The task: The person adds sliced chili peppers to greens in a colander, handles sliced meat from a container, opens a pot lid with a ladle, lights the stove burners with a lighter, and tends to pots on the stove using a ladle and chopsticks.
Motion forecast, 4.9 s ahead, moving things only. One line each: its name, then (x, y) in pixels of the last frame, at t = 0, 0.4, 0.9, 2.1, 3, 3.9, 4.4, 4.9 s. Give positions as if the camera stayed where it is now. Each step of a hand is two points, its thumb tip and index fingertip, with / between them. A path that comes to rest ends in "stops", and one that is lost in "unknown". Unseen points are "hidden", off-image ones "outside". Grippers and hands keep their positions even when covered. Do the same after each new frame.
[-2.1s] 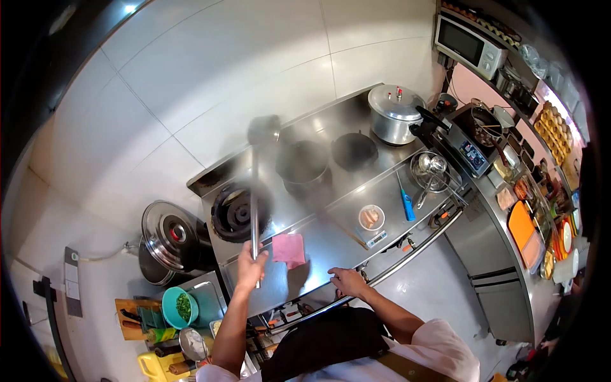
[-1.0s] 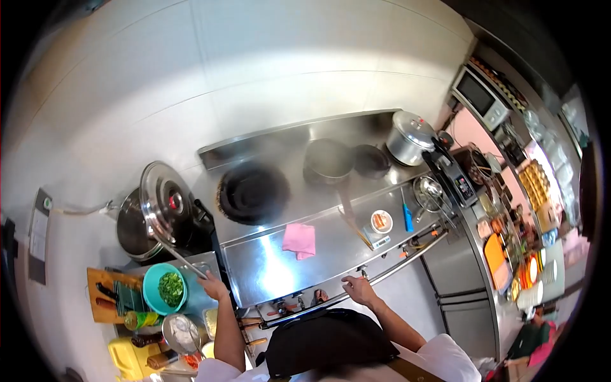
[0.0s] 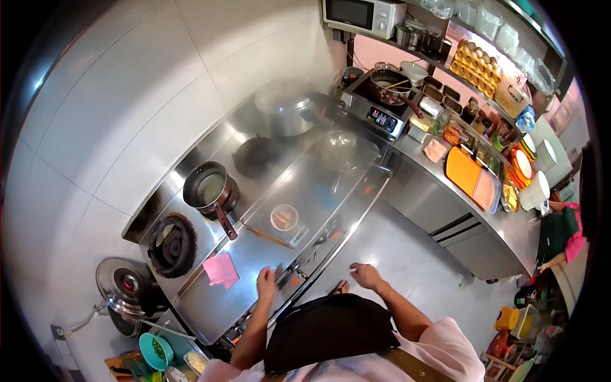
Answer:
small white bowl: (284, 218) (284, 216) (286, 215) (474, 166) (501, 202) (521, 317) (513, 352) (515, 358)
pork belly slices: (284, 219) (282, 218) (286, 216) (473, 166) (501, 203) (519, 318) (511, 353) (513, 359)
left hand: (272, 272)/(270, 268) (291, 223)/(288, 227) (292, 221)/(283, 221) (472, 169)/(468, 166) (500, 193)/(498, 201) (526, 308)/(518, 316) (517, 345)/(510, 351) (518, 351)/(512, 357)
right hand: (352, 274)/(352, 268) (401, 278)/(401, 274) (421, 249)/(419, 247) (490, 192)/(488, 191) (508, 235)/(507, 235) (495, 339)/(494, 339) (483, 361)/(481, 362) (489, 372)/(487, 374)

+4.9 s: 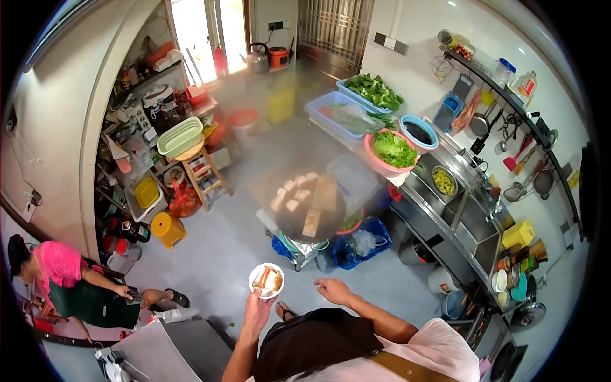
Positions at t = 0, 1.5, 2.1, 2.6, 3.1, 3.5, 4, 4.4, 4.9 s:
small white bowl: (266, 281) (258, 320) outside outside outside outside outside outside hidden
pork belly slices: (268, 280) (255, 320) outside outside outside outside outside outside outside
left hand: (259, 289)/(264, 280) (263, 330)/(255, 325) outside outside outside outside outside unknown
right hand: (319, 290)/(316, 284) (290, 290)/(284, 288) (253, 376)/(248, 375) outside outside outside outside outside outside

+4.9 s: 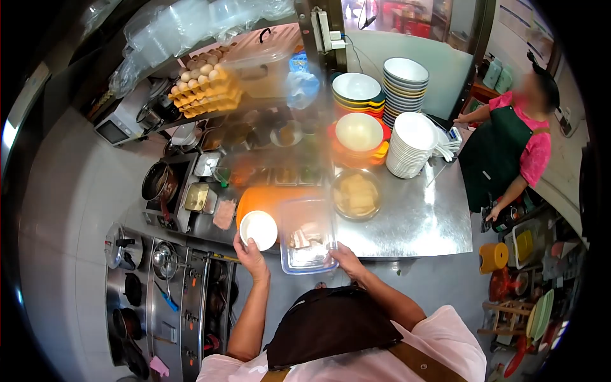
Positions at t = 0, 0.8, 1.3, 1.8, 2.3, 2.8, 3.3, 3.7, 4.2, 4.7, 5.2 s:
small white bowl: (258, 230) (287, 240) (298, 239) (313, 239) (324, 239) (332, 240) (328, 243) (325, 243) (323, 243) (330, 244) (331, 245)
pork belly slices: (305, 237) (390, 242) (425, 237) (438, 229) (449, 227) stops
clear plastic container with blue rim: (307, 236) (387, 244) (418, 238) (431, 232) (441, 229) stops
left hand: (251, 239)/(242, 232) (273, 245)/(275, 240) (284, 243)/(283, 237) (300, 241)/(299, 235) (311, 239)/(313, 237) (319, 241)/(320, 238) (316, 244)/(317, 240) (314, 244)/(314, 241) (312, 244)/(313, 241) (317, 244)/(321, 243) (319, 246)/(322, 242)
right hand: (330, 251)/(325, 246) (399, 264)/(396, 262) (421, 258)/(418, 257) (432, 259)/(434, 258) (434, 258)/(438, 257) (434, 257)/(435, 260) (426, 257)/(422, 260) (429, 258)/(425, 261) (436, 255)/(432, 257) stops

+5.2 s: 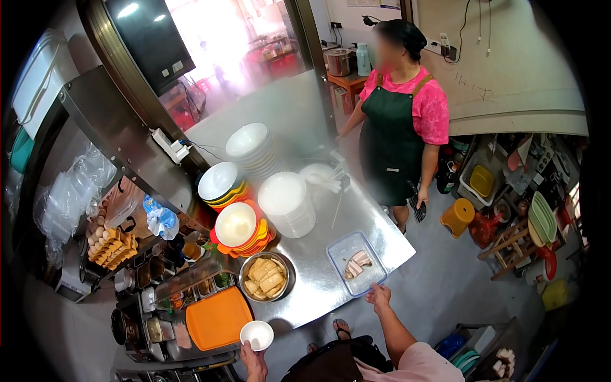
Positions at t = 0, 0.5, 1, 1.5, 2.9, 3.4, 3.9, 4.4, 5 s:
small white bowl: (257, 336) (259, 336) (260, 335) (262, 334) (253, 341) (235, 349) outside outside outside
left hand: (244, 342)/(248, 337) (247, 342)/(250, 338) (248, 341)/(251, 336) (250, 341)/(254, 336) (245, 350)/(248, 345) (232, 357)/(233, 352) outside outside outside
right hand: (373, 282)/(373, 288) (373, 283)/(373, 288) (374, 282)/(374, 287) (375, 282)/(375, 287) (338, 287)/(340, 294) (322, 304)/(322, 310) (237, 350)/(240, 351) outside outside

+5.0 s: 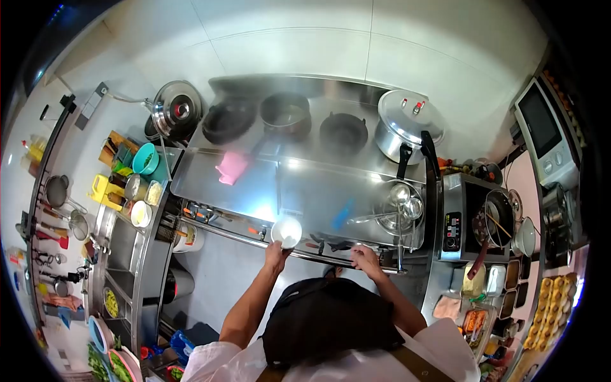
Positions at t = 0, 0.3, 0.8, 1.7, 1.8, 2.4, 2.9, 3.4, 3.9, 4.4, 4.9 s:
small white bowl: (286, 232) (293, 207) (294, 199) (293, 191) stops
long dark wooden chopsticks: (278, 197) (278, 197) (278, 197) (267, 182) (267, 181) (262, 180) (262, 183) (296, 186) (307, 194) (312, 200) (323, 204)
left hand: (280, 242)/(284, 236) (288, 214)/(290, 210) (290, 206)/(288, 205) (271, 193)/(269, 194) (271, 191)/(268, 191) (261, 193)/(259, 195) (259, 198)/(258, 200) (293, 200)/(293, 204) (305, 205)/(305, 206) (303, 209)/(305, 210) (257, 219)/(259, 219)
right hand: (352, 254)/(351, 252) (350, 246)/(350, 244) (346, 254)/(346, 254) (342, 258)/(343, 258) (343, 259)/(344, 260) (339, 258)/(340, 259) (335, 253)/(337, 254) (295, 208)/(293, 214) (301, 217)/(301, 219) (305, 223)/(304, 226) (315, 218)/(318, 219)

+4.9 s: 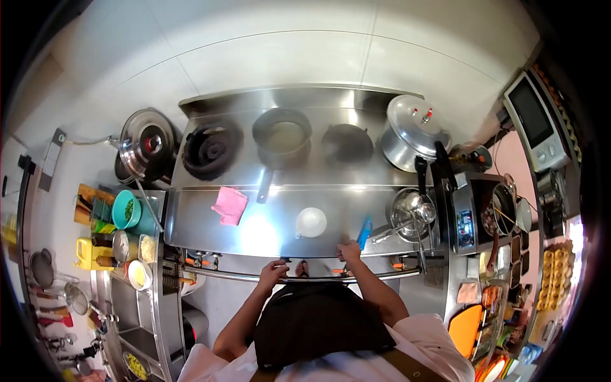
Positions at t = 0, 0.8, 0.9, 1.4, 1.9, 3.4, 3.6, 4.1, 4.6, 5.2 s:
light bamboo chopsticks: (503, 216) (503, 216) (503, 216) (503, 216) (503, 216) hidden hidden hidden (522, 221) (535, 240)
large dark pan with red handle: (498, 211) (498, 211) (498, 211) (498, 211) (498, 211) (498, 211) (498, 211) (498, 211) (498, 211) (507, 188)
left hand: (287, 266)/(285, 263) (279, 263)/(279, 260) (282, 263)/(282, 260) (300, 263)/(299, 261) (323, 278)/(323, 273) (418, 283)/(416, 279) (421, 275)/(419, 271) (436, 269)/(432, 265) (496, 252)/(490, 259) (511, 251)/(505, 251)
right hand: (338, 245)/(342, 245) (377, 313)/(374, 316) (373, 328)/(371, 330) (359, 340)/(356, 343) (364, 345)/(361, 348) (403, 356)/(400, 360) (472, 318)/(468, 320) (508, 223)/(510, 216) (524, 236)/(523, 234) (530, 257)/(528, 253)

